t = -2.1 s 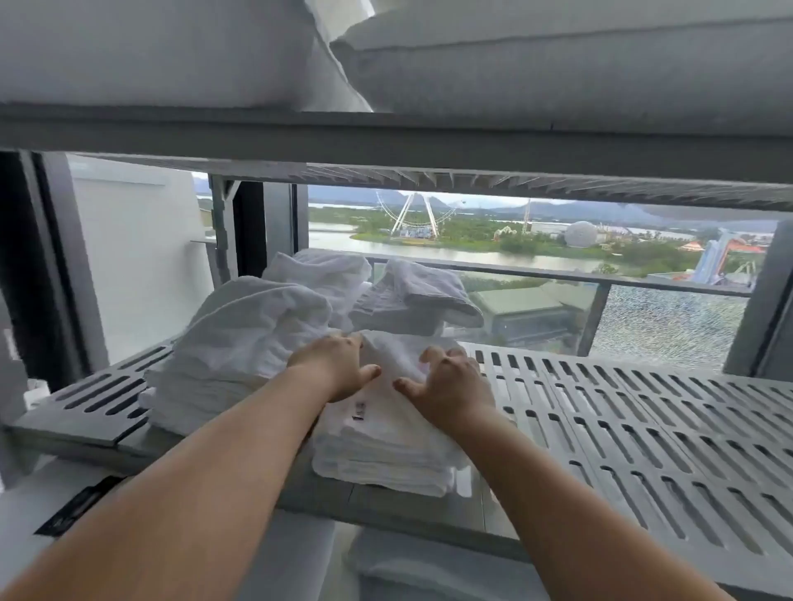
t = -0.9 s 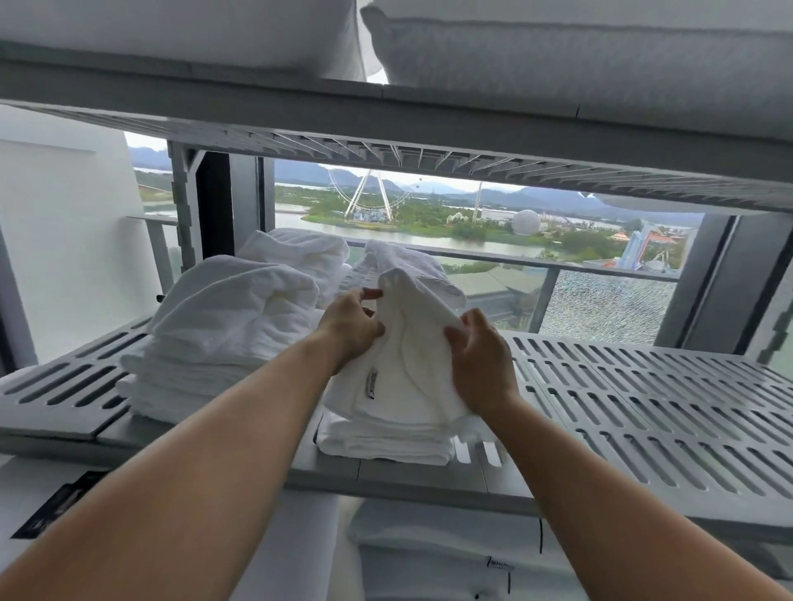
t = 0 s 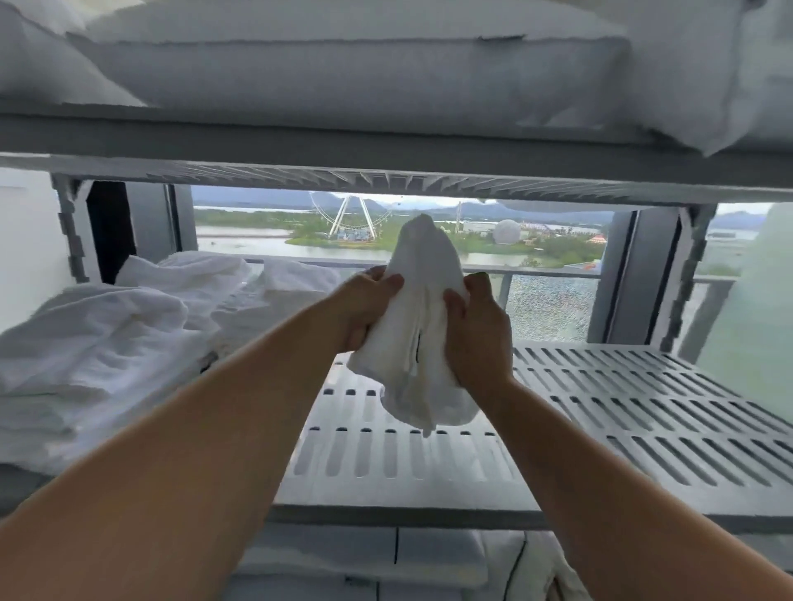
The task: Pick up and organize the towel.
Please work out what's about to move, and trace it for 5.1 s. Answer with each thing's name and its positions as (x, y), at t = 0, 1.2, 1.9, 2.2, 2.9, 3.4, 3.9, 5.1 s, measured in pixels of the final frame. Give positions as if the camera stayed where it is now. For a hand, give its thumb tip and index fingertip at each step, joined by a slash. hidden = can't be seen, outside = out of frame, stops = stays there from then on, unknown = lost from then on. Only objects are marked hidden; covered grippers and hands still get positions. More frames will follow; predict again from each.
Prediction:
white towel with label: (416, 325) (461, 411) (500, 435) (554, 410) stops
small white towel with label: (295, 278) (295, 278) (295, 278) (295, 278) (295, 278) (290, 282) (284, 282) (436, 351)
left hand: (399, 278)/(406, 278) (456, 356)/(466, 363) (448, 368)/(450, 364) (364, 338)/(361, 342) (242, 285)/(240, 290) (247, 284)/(231, 298) (252, 268)/(253, 274) (398, 312)/(406, 315)
right hand: (454, 291)/(461, 291) (540, 346)/(542, 343) (505, 352)/(516, 337) (421, 340)/(432, 327) (300, 304)/(313, 284) (282, 296)/(296, 284) (301, 279)/(308, 286) (467, 316)/(475, 324)

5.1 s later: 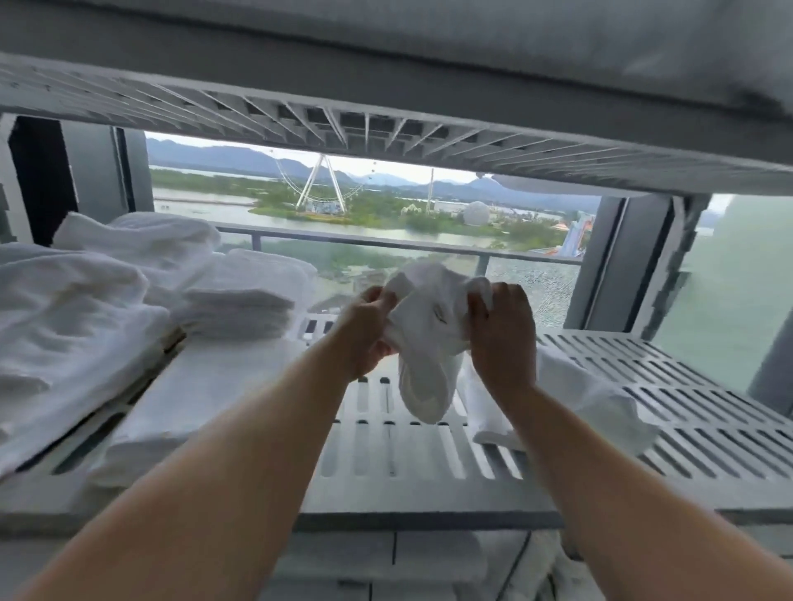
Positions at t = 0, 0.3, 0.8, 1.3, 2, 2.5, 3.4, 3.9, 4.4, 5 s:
small white towel with label: (430, 335) (423, 381) (395, 414) (396, 394) stops
plain white towel: (68, 304) (68, 304) (68, 304) (68, 304) (4, 310) (10, 299) (66, 309) (45, 277) (143, 246) (358, 289)
left hand: (400, 292)/(408, 295) (369, 363)/(376, 365) (303, 358)/(303, 354) (48, 251)/(56, 253) outside/(1, 279) outside (16, 302)/(16, 307) outside/(3, 228) (84, 180)/(102, 176) (344, 230)/(346, 231)
right hand: (478, 299)/(485, 309) (502, 346)/(503, 346) (424, 355)/(428, 366) (159, 321)/(183, 310) outside/(33, 320) (39, 283)/(47, 285) (70, 294)/(88, 293) (41, 228)/(40, 225) (146, 194)/(145, 189) (389, 240)/(386, 235)

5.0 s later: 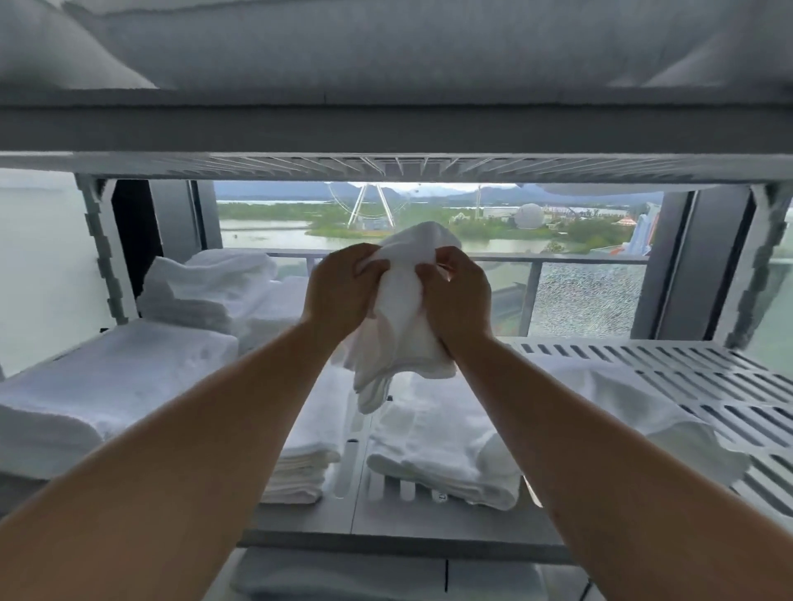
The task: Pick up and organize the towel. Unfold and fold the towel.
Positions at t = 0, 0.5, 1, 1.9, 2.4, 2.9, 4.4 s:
plain white towel: (399, 312) (412, 280) (417, 340) stops
white towel with yellow stain: (208, 279) (208, 279) (208, 279) (208, 279) (208, 279) (229, 273) (232, 265)
left hand: (381, 258)/(383, 259) (402, 234)/(405, 235) (399, 322)/(401, 330) (242, 314)/(243, 311) (168, 284)/(155, 262) (194, 273)/(192, 254) (181, 230)/(202, 216)
right hand: (424, 264)/(421, 260) (433, 246)/(433, 244) (449, 331)/(438, 326) (315, 324)/(319, 311) (223, 291)/(238, 283) (214, 294)/(237, 285) (267, 265)/(251, 224)

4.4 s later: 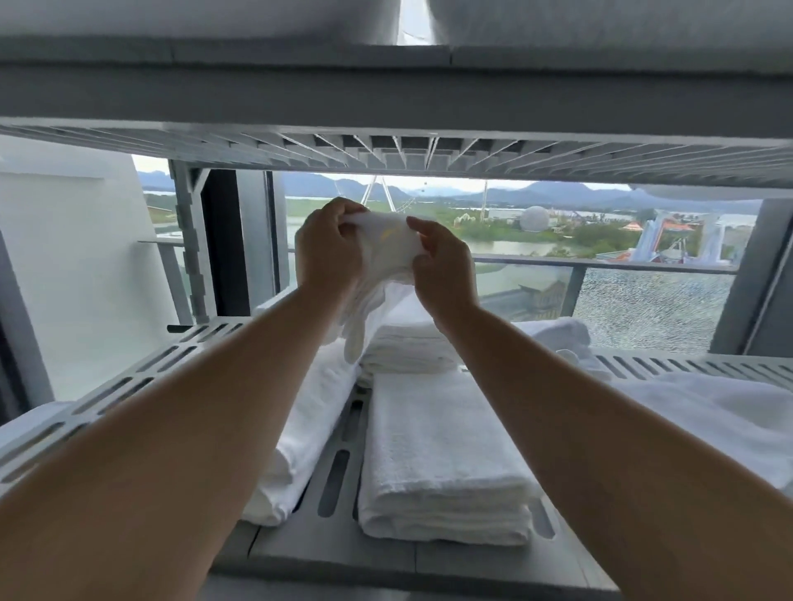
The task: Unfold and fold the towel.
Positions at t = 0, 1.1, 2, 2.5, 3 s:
white towel with yellow stain: (382, 266) (689, 309) (708, 352) stops
left hand: (342, 227)/(361, 212) (653, 264)/(670, 254) (721, 365)/(719, 362) outside/(786, 423) outside
right hand: (428, 268)/(410, 221) (740, 313)/(711, 286) outside outside outside

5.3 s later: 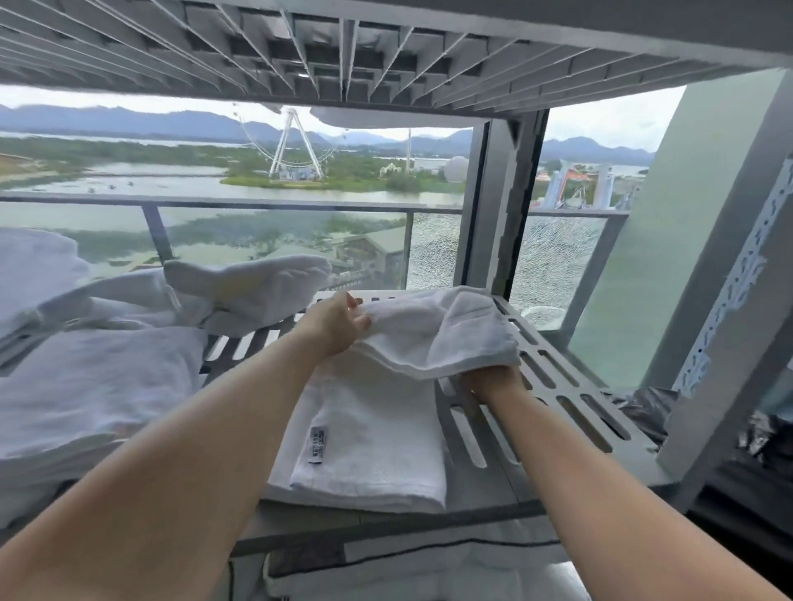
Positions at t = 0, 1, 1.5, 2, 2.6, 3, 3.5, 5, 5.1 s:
white towel with label: (394, 390) (385, 387) (432, 386) (423, 394) (395, 438) (404, 415) (403, 410) (441, 419) (436, 417)
left hand: (367, 318)/(350, 305) (354, 327)/(362, 323) (392, 322)/(386, 336) (392, 360)/(384, 360) (362, 422)/(326, 395) (342, 370)/(345, 344) (308, 365)/(315, 363) (431, 318)/(426, 308) (425, 319)/(423, 316)
right hand: (461, 347)/(476, 333) (412, 341)/(409, 328) (463, 349)/(445, 336) (460, 354)/(455, 356) (424, 395)/(429, 354) (455, 382)/(449, 346) (471, 361)/(456, 349) (510, 312)/(498, 306) (510, 328)/(498, 319)

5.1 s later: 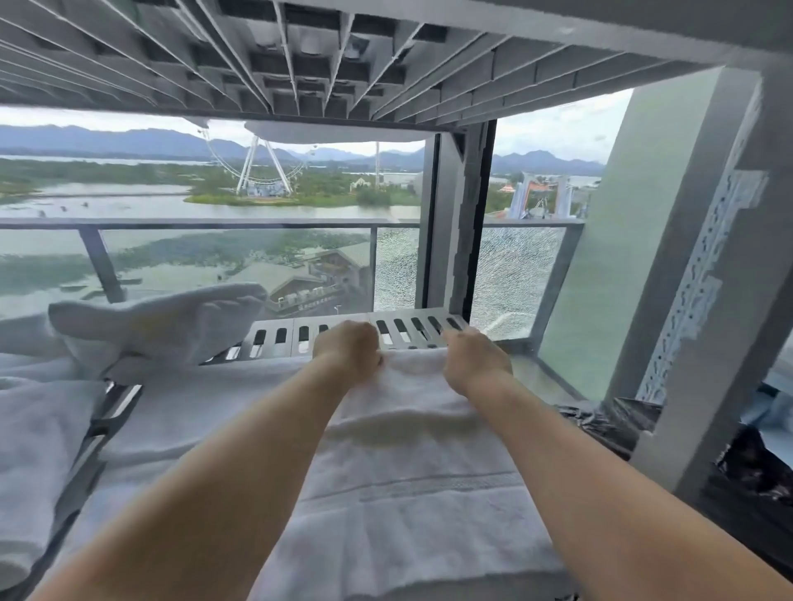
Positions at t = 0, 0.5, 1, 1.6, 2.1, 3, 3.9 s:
white towel with label: (390, 459) (380, 434) (364, 445) (383, 442) (371, 455) (348, 517) (368, 519)
left hand: (372, 349)/(371, 345) (383, 335)/(387, 327) (395, 372)/(389, 361) (361, 417)/(332, 386) (332, 446)/(318, 413) outside/(319, 520) outside/(310, 531)
right hand: (464, 354)/(451, 345) (446, 336)/(443, 323) (421, 351)/(416, 346) (424, 398)/(415, 394) (420, 444)/(426, 432) outside/(424, 535) outside/(483, 585)

